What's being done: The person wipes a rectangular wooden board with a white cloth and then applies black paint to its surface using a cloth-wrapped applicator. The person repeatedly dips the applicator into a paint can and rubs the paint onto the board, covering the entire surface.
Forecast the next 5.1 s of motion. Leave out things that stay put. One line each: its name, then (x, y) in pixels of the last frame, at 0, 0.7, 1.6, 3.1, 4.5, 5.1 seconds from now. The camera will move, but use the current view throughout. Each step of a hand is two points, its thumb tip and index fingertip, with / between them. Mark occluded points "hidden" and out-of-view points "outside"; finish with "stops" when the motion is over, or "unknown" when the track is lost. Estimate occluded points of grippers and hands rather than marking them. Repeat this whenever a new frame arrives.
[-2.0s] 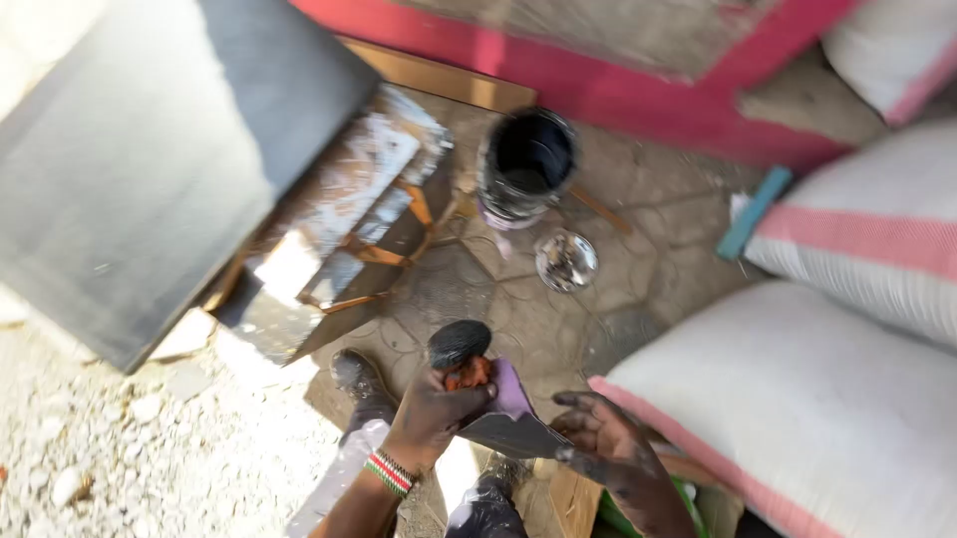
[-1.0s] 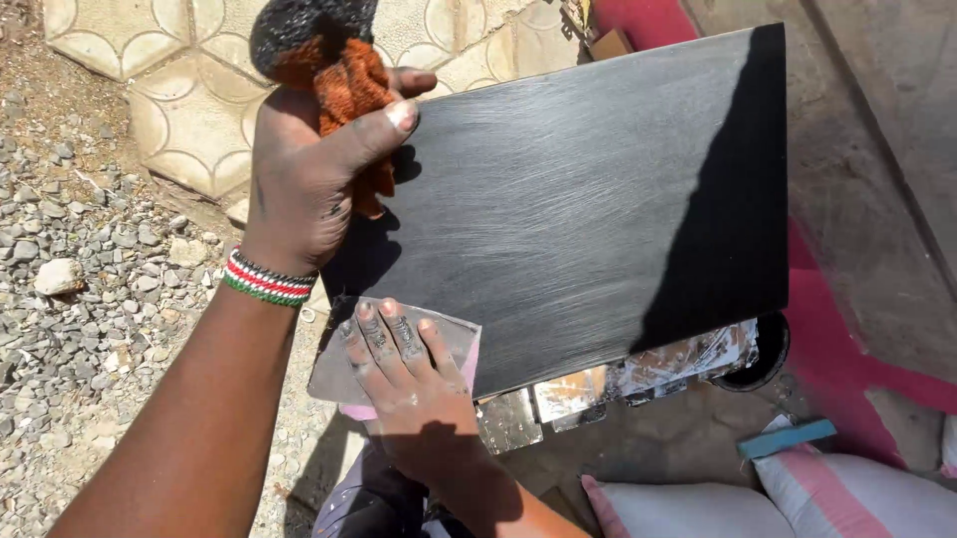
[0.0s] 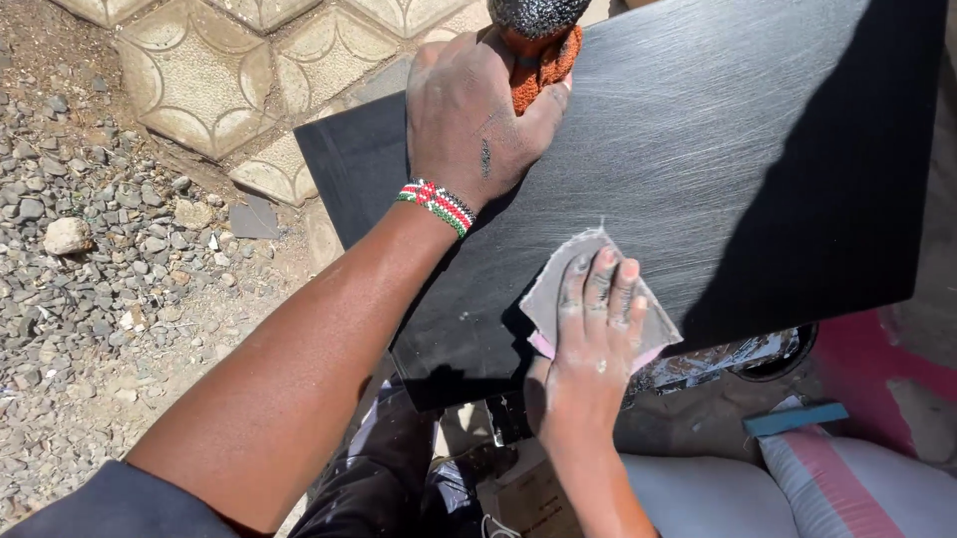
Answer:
black rectangular wooden board: (628, 187) (579, 202) (593, 200) (593, 203) (575, 225) (578, 231)
orange cloth applicator with black tip: (538, 37) (248, 246) (315, 292) (318, 296) (223, 279) (245, 107)
gray and purple sandpaper: (598, 303) (585, 326) (493, 367) (699, 350) (481, 312) (914, 87)
left hand: (559, 84)/(515, 87) (304, 240)/(315, 217) (380, 288)/(365, 295) (383, 292)/(372, 291) (265, 268)/(292, 208) (309, 99)/(327, 102)
right hand: (539, 331)/(580, 263) (606, 342)/(602, 346) (487, 324)/(517, 367) (680, 401)/(711, 308) (456, 368)/(436, 292) (878, 66)/(954, 12)

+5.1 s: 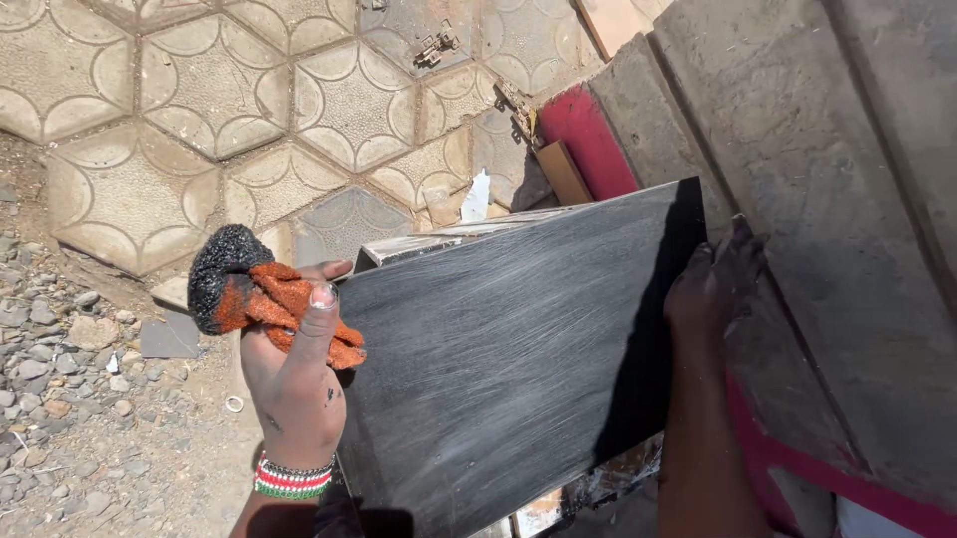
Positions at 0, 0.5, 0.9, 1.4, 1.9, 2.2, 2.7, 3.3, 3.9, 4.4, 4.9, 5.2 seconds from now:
black rectangular wooden board: (523, 374) (525, 370) (502, 359) (495, 385) stops
orange cloth applicator with black tip: (262, 294) (260, 297) (324, 358) outside outside outside outside outside outside (291, 469) (261, 471) (201, 445)
gray and purple sandpaper: (733, 262) (691, 273) (601, 432) outside outside outside outside outside hidden hidden hidden hidden
white wiping cloth: hidden hidden hidden hidden hidden hidden hidden hidden hidden (424, 351) (423, 343) (245, 418)
left hand: (322, 290)/(328, 285) (319, 288)/(323, 292) (356, 327)/(349, 310) outside outside outside outside outside outside (309, 478)/(322, 464) (274, 480)/(287, 473) (213, 433)/(242, 424)
right hand: (709, 252)/(744, 224) (663, 258)/(696, 219) (570, 474)/(566, 405) outside outside outside outside outside outside (353, 404)/(380, 367) (403, 371)/(405, 370) (256, 464)/(264, 451)

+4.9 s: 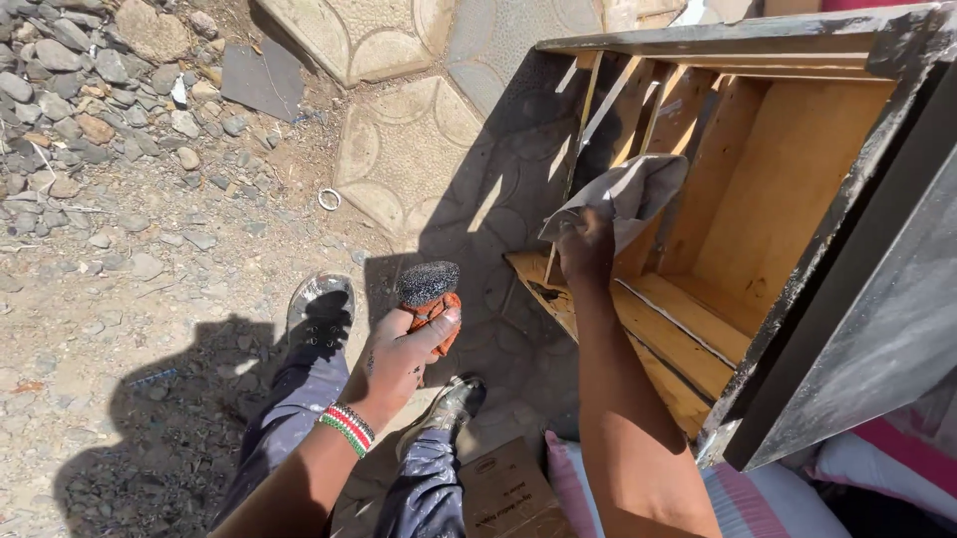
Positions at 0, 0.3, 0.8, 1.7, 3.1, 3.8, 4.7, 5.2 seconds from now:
black rectangular wooden board: (882, 299) (882, 299) (882, 299) outside outside outside outside outside
orange cloth applicator with black tip: (431, 296) (391, 242) (309, 305) (922, 198) outside (932, 279) (940, 307) (901, 291)
white wiping cloth: (621, 199) (502, 223) (441, 348) outside outside outside outside outside
left hand: (465, 311)/(450, 305) (426, 231)/(433, 231) (334, 346)/(390, 319) outside/(922, 162) outside (947, 258)/outside outside/(956, 229) (938, 264)/(927, 220)
right hand: (566, 225)/(565, 225) (468, 287)/(475, 273) (490, 261)/(471, 226) outside outside outside (949, 157)/outside (925, 347)/(937, 281)

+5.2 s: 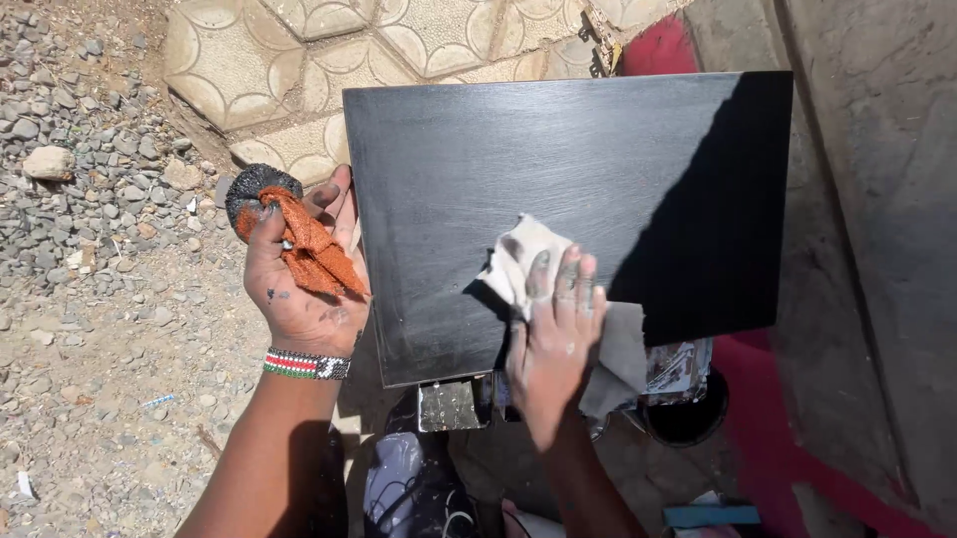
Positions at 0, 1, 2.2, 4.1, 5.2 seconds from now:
black rectangular wooden board: (568, 224) (521, 273) (558, 268) (555, 224) (515, 213)
orange cloth applicator with black tip: (287, 227) (339, 344) (240, 280) (311, 236) (287, 335)
white wiping cloth: (565, 306) (539, 390) (600, 414) (580, 157) (473, 148)
left hand: (277, 208)/(328, 194) (357, 345)/(402, 328) (268, 277)/(284, 246) (324, 224)/(340, 196) (285, 322)/(315, 284)
right hand: (516, 306)/(543, 260) (552, 373)/(555, 346) (616, 429)/(605, 386) (558, 172)/(637, 138) (442, 102)/(463, 27)

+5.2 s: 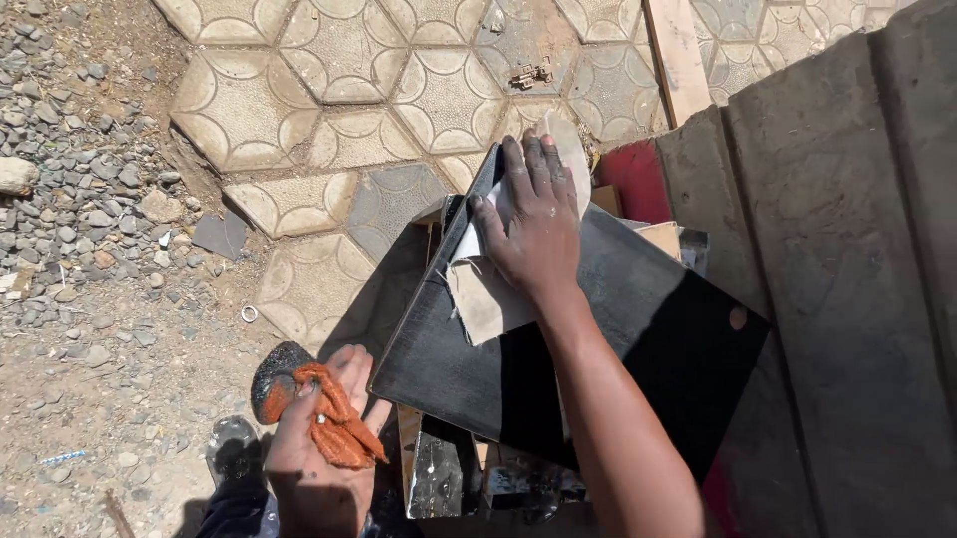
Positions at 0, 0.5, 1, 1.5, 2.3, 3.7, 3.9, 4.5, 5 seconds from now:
black rectangular wooden board: (576, 321) (587, 342) (561, 363) (585, 371) (603, 350) (673, 384) stops
orange cloth applicator with black tip: (311, 403) (283, 415) (137, 408) (321, 409) (584, 412) outside outside outside (604, 460)
white wiping cloth: (511, 247) (466, 262) (378, 449) (464, 412) (630, 467) outside outside hidden hidden
left hand: (314, 391)/(342, 352) (261, 401)/(301, 354) (135, 405)/(200, 345) (344, 416)/(382, 363) (606, 431)/(606, 410) outside outside outside/(593, 533) (622, 492)/(604, 467)
right hand: (487, 203)/(515, 148) (354, 356)/(386, 346) (358, 456)/(351, 440) (458, 371)/(468, 328) (672, 483)/(693, 490) outside outside outside/(628, 536) (602, 467)/(605, 456)

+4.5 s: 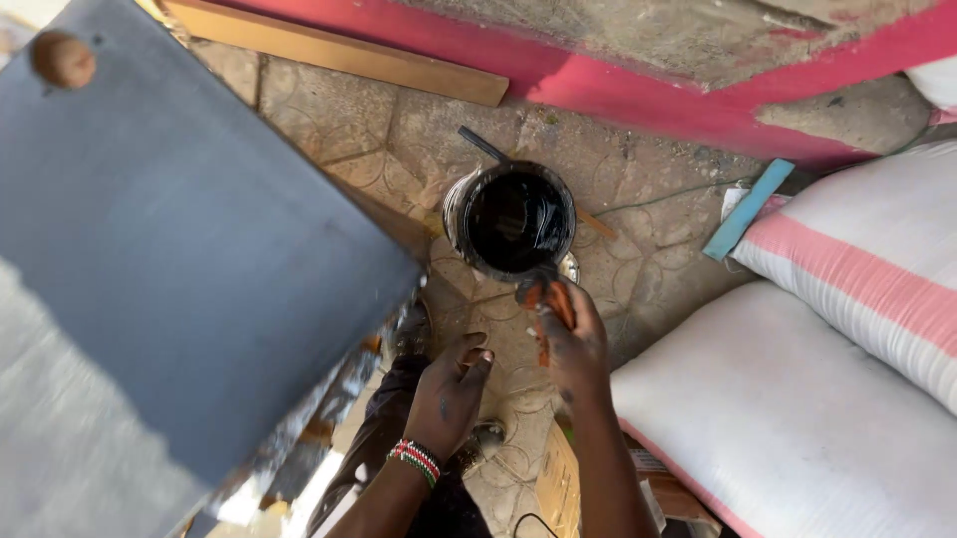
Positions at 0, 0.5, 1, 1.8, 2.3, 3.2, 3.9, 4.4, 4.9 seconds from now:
orange cloth applicator with black tip: (544, 303) (519, 216) (528, 239) (512, 221) (526, 232) (499, 242) (509, 251) (519, 242) (504, 239)
left hand: (485, 354)/(490, 342) (475, 280)/(462, 266) (470, 268)/(465, 251) (463, 273)/(459, 257) (479, 280)/(469, 261) (508, 333)/(494, 294) (501, 349)/(491, 296) (490, 305)/(462, 266) (462, 270)/(457, 251)
right hand: (544, 307)/(554, 281) (518, 228)/(520, 210) (528, 215)/(522, 219) (512, 215)/(512, 200) (521, 213)/(519, 213) (507, 230)/(497, 225) (514, 239)/(513, 226) (525, 227)/(523, 223) (512, 223)/(508, 217)

